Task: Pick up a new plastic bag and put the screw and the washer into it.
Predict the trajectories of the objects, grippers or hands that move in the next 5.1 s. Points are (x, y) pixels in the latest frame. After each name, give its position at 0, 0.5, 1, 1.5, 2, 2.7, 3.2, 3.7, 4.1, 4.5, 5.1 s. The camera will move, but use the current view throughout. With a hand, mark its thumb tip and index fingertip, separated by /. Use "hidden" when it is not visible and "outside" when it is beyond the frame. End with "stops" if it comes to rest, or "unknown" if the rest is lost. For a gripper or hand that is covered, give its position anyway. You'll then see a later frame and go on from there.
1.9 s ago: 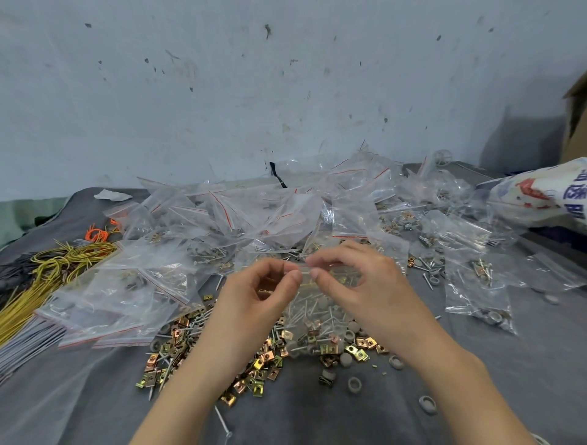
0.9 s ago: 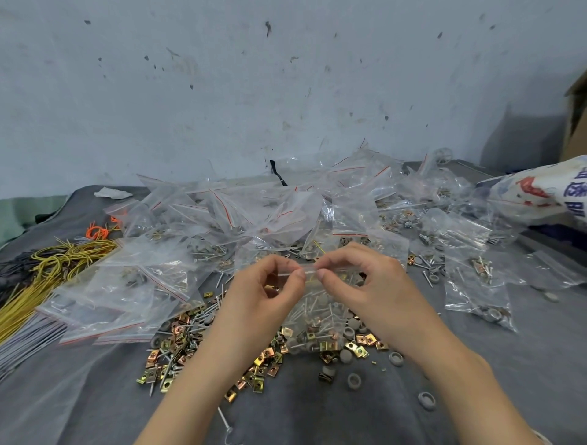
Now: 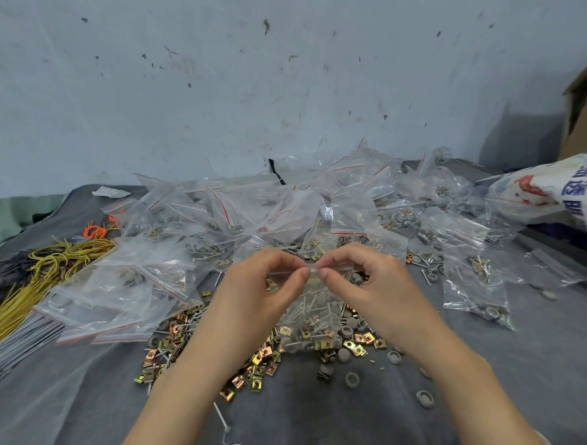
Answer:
clear zip bag with hardware: (312, 306) (309, 306) (309, 306) (309, 307) (311, 306) (314, 311) (315, 314) (315, 316) (314, 313) (317, 311) (329, 282)
left hand: (310, 273)/(311, 271) (302, 274)/(303, 277) (308, 272)/(310, 272) (311, 269)/(311, 272) (313, 270)/(313, 272) (327, 267)/(326, 268) (329, 270)/(329, 268) (331, 268)/(330, 268) (331, 268)/(329, 268) (323, 266)/(321, 268) (297, 260)/(300, 262)
right hand: (318, 274)/(317, 271) (320, 271)/(319, 267) (325, 270)/(321, 266) (328, 269)/(322, 264) (329, 274)/(325, 271) (328, 275)/(322, 273) (327, 279)/(323, 277) (327, 280)/(322, 280) (328, 265)/(325, 268) (325, 259)/(314, 256) (357, 232)/(347, 237)

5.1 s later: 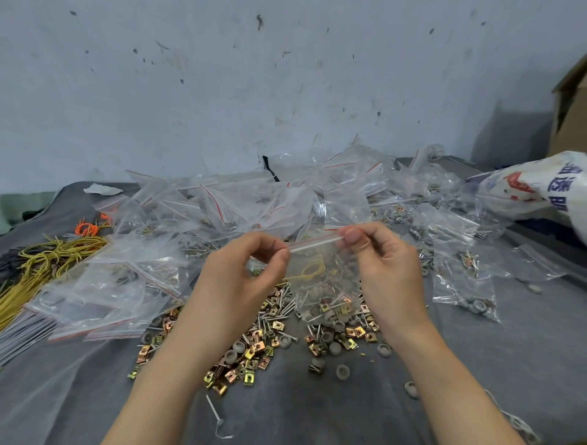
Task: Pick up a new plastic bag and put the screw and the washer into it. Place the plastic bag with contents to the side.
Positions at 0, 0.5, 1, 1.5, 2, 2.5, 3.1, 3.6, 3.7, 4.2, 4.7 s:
clear zip bag with hardware: (321, 277) (314, 275) (294, 281) (130, 223) (124, 212) stops
clear zip bag with red strip: hidden hidden hidden (271, 207) (280, 208) (299, 206) (339, 250) (300, 275) (294, 287) (295, 286) (285, 286)
left hand: (288, 255)/(290, 257) (280, 253)/(280, 247) (278, 237)/(284, 243) (143, 222)/(128, 214) (273, 219)/(266, 208) (287, 177)/(281, 187) (306, 243)/(309, 261) (302, 248)/(306, 261) (304, 248)/(310, 259) (291, 281)/(292, 269) (293, 289)/(307, 283)
right hand: (347, 228)/(337, 232) (340, 225)/(327, 235) (354, 216)/(331, 212) (349, 220)/(341, 211) (373, 227)/(366, 218) (387, 225)/(380, 219) (375, 237)/(364, 236) (269, 339)/(301, 221) (265, 343)/(290, 226) (265, 329)/(290, 232) (261, 345)/(288, 235)

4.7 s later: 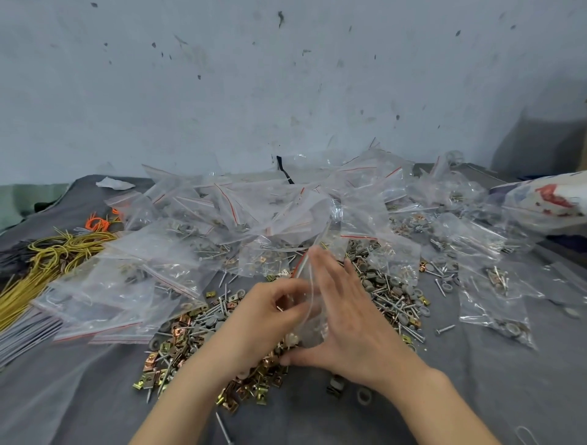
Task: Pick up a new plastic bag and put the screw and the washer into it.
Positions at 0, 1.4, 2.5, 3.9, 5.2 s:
clear zip bag with red strip: (310, 303) (324, 316) (333, 307) (360, 275) (367, 274)
left hand: (313, 303)/(329, 297) (319, 289)/(325, 307) (347, 316)/(337, 288) (313, 319)/(308, 316) (320, 281)/(328, 278)
right hand: (278, 363)/(311, 245) (297, 345)/(305, 270) (319, 321)/(325, 277) (342, 286)/(360, 245) (344, 272)/(373, 225)

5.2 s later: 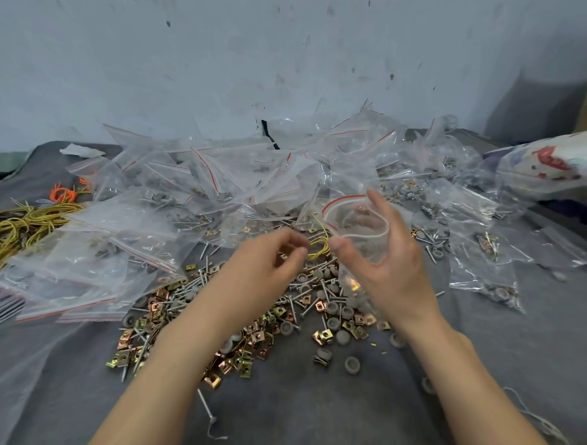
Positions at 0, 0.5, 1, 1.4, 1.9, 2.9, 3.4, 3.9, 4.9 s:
clear zip bag with red strip: (358, 240) (380, 238) (346, 246) (350, 244) (390, 234) (383, 237) (380, 236) (386, 224) (376, 237)
gray round washer: hidden (325, 302) (304, 198) hidden hidden hidden hidden hidden hidden
left hand: (307, 249)/(315, 247) (334, 300)/(333, 290) (306, 209)/(315, 190) (299, 201)/(308, 178) (342, 284)/(350, 264) (310, 202)/(313, 203) (293, 195)/(308, 186) (293, 193)/(300, 177) (318, 251)/(329, 246)
right hand: (333, 240)/(365, 188) (374, 211)/(401, 176) (319, 258)/(348, 195) (324, 252)/(356, 190) (394, 202)/(408, 175) (385, 211)/(397, 178) (371, 203)/(399, 167) (429, 176)/(382, 187) (373, 207)/(397, 172)

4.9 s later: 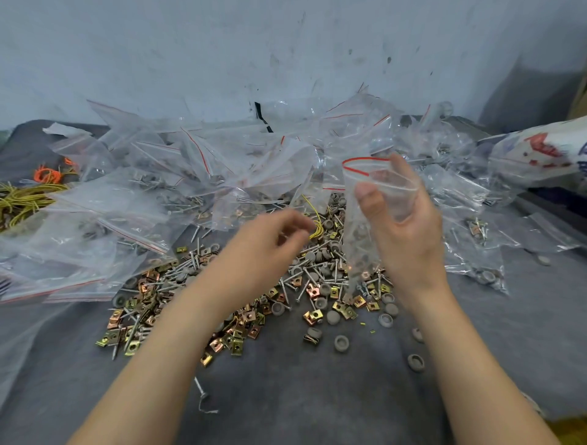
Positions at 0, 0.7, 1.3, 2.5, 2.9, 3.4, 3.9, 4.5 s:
clear zip bag with red strip: (367, 218) (374, 219) (339, 228) (378, 215) (376, 216) (374, 216) (372, 216) (351, 226)
left hand: (309, 232)/(321, 227) (313, 253)/(315, 246) (313, 175)/(319, 162) (329, 269)/(329, 254) (317, 262)/(318, 259) (328, 272)/(320, 266) (312, 251)/(309, 248) (337, 152)/(340, 146)
right hand: (365, 186)/(390, 153) (371, 188)/(397, 154) (312, 227)/(341, 167) (387, 188)/(402, 152) (386, 188)/(398, 154) (387, 188)/(395, 155) (378, 188)/(390, 158) (327, 217)/(352, 167)

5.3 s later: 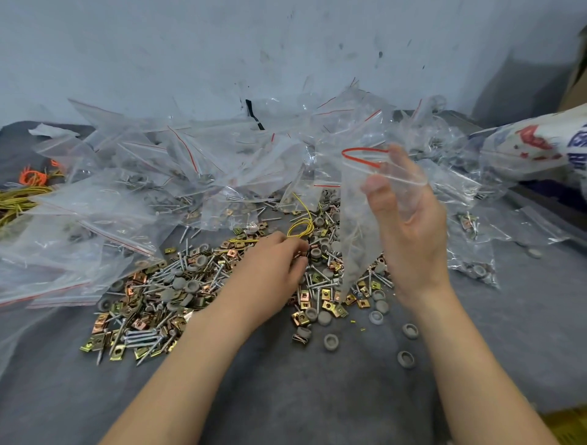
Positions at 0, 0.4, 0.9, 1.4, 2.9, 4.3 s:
clear zip bag with red strip: (365, 211) (372, 209) (359, 211) (336, 223) (269, 234) (282, 244)
left hand: (306, 256)/(309, 243) (309, 250)/(308, 238) (282, 197)/(293, 186) (304, 130)/(314, 114) (213, 238)/(234, 236) (225, 273)/(218, 278)
right hand: (376, 183)/(377, 163) (384, 182)/(393, 152) (367, 187)/(378, 152) (316, 207)/(339, 155) (245, 253)/(278, 171) (260, 262)/(287, 193)

